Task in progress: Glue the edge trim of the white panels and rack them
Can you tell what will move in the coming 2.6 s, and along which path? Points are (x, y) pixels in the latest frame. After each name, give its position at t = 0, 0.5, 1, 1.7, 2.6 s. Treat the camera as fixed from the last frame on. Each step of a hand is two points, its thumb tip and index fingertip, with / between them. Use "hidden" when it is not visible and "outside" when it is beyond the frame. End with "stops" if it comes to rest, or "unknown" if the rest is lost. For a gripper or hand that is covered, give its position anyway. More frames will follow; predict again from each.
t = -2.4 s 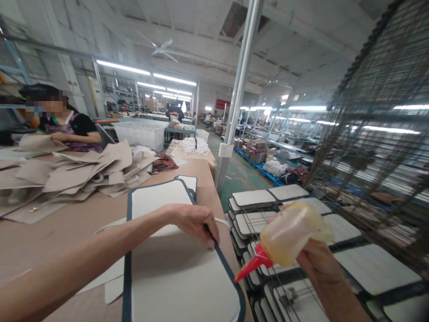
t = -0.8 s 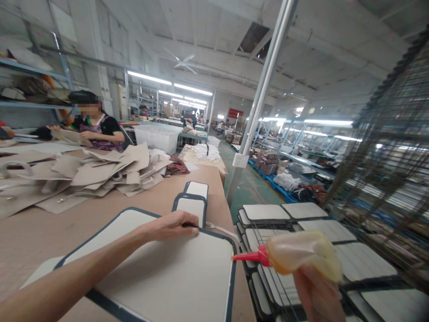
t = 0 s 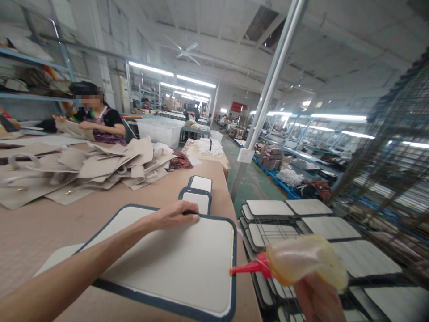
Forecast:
glue squeeze bottle with red nozzle: (299, 260) (301, 268) (305, 263) (285, 242) (266, 251)
wide white panel with dark trim: (164, 259) (163, 253) (167, 258) (179, 263) (165, 271)
left hand: (200, 218)/(192, 222) (196, 213)/(187, 218) (190, 211)/(183, 215) (186, 219)/(179, 227) (180, 214)/(176, 219)
right hand: (304, 262)/(310, 242) (304, 268)/(307, 248) (304, 268)/(321, 260) (288, 244)/(299, 234) (267, 255)/(274, 247)

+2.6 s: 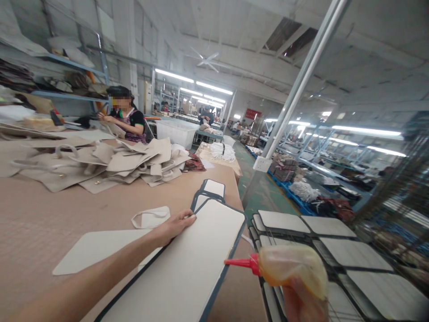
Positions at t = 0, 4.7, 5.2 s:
wide white panel with dark trim: (184, 270) (211, 249) (213, 250)

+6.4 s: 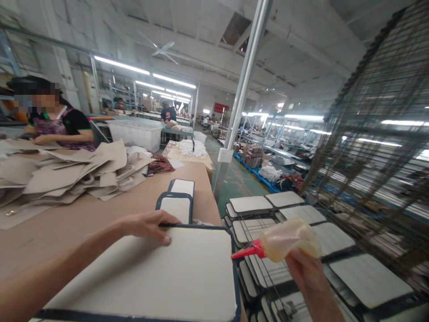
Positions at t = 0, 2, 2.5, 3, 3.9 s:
glue squeeze bottle with red nozzle: (286, 239) hidden hidden (286, 262) (271, 249)
wide white panel with dark trim: (153, 273) (146, 269) (143, 267) (147, 275) (159, 274)
left hand: (172, 246)/(183, 240) (160, 243)/(167, 242) (158, 240)/(165, 239) (163, 243)/(168, 243) (166, 245)/(167, 247)

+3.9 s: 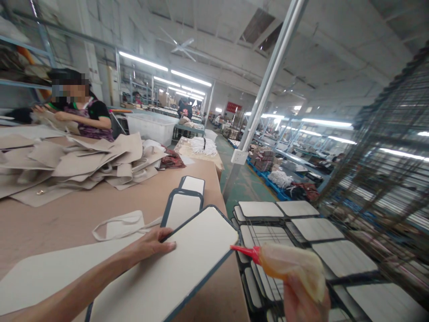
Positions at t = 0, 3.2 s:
glue squeeze bottle with red nozzle: (288, 265) (275, 254)
wide white panel with dark trim: (168, 270) (190, 254)
left hand: (180, 246)/(179, 246) (198, 223)/(193, 221)
right hand: (289, 270)/(297, 261) (275, 263)/(280, 251)

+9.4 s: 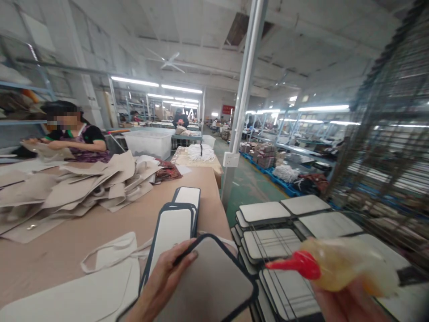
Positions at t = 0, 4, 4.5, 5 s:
glue squeeze bottle with red nozzle: (345, 267) (343, 294) (317, 260) (293, 259)
narrow white panel with dark trim: (204, 288) (181, 307) (202, 297) (194, 319)
left hand: (195, 255)/(199, 247) (198, 238)/(190, 241) (199, 237)/(193, 240) (191, 250)/(190, 257)
right hand: (346, 264)/(328, 251) (336, 296)/(345, 273) (320, 265)/(321, 239) (298, 266)/(302, 247)

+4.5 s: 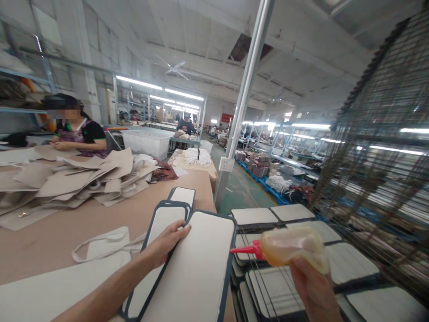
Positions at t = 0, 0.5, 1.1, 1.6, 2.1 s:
glue squeeze bottle with red nozzle: (291, 247) (272, 245) (263, 261) (259, 274) (263, 304)
narrow white panel with dark trim: (194, 276) (186, 295) (175, 307) (169, 314) outside
left hand: (196, 225)/(189, 230) (188, 237)/(185, 246) (181, 242)/(180, 251) (179, 243)/(176, 254) (176, 252)/(174, 262)
right hand: (292, 249)/(295, 231) (275, 248)/(280, 236) (264, 266)/(270, 251) (261, 278)/(266, 268) (265, 311)/(270, 294)

